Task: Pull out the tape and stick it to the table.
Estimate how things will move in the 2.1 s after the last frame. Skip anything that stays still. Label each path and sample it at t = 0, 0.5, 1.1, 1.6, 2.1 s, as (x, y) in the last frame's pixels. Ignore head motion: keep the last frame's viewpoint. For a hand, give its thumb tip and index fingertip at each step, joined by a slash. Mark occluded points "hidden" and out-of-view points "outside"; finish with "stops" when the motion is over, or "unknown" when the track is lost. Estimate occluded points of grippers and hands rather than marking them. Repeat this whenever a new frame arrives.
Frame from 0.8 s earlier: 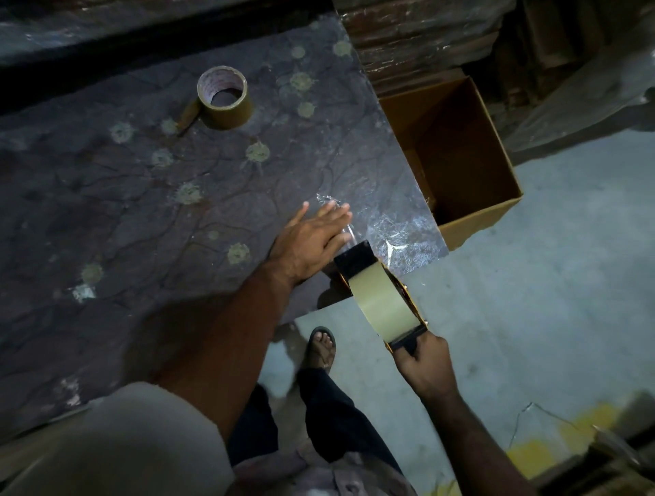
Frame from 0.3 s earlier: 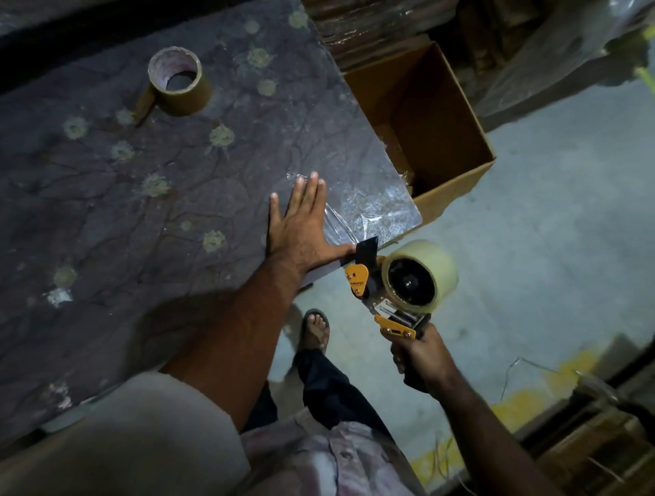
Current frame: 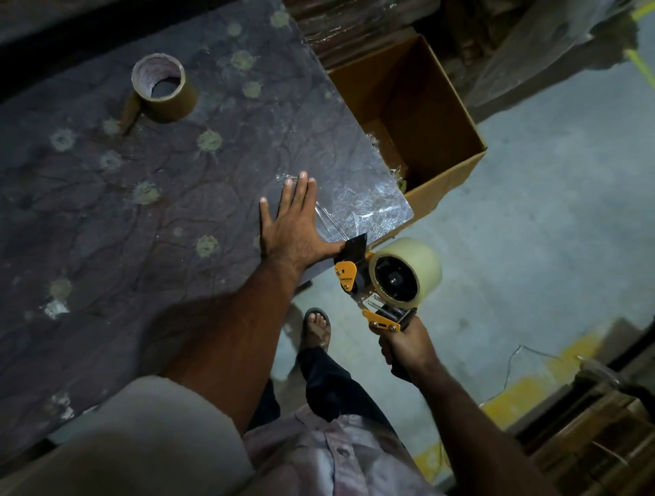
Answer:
orange tape dispenser with clear tape roll: (383, 287) (413, 289) (312, 205) (271, 116) (265, 103)
left hand: (359, 245)/(309, 179) (344, 241)/(313, 176) (168, 279)/(134, 230) (97, 269)/(79, 242) (167, 230)/(156, 224)
right hand: (373, 329)/(374, 332) (380, 326)/(396, 342) (279, 238)/(287, 257) (272, 186)/(280, 171) (276, 158)/(297, 149)

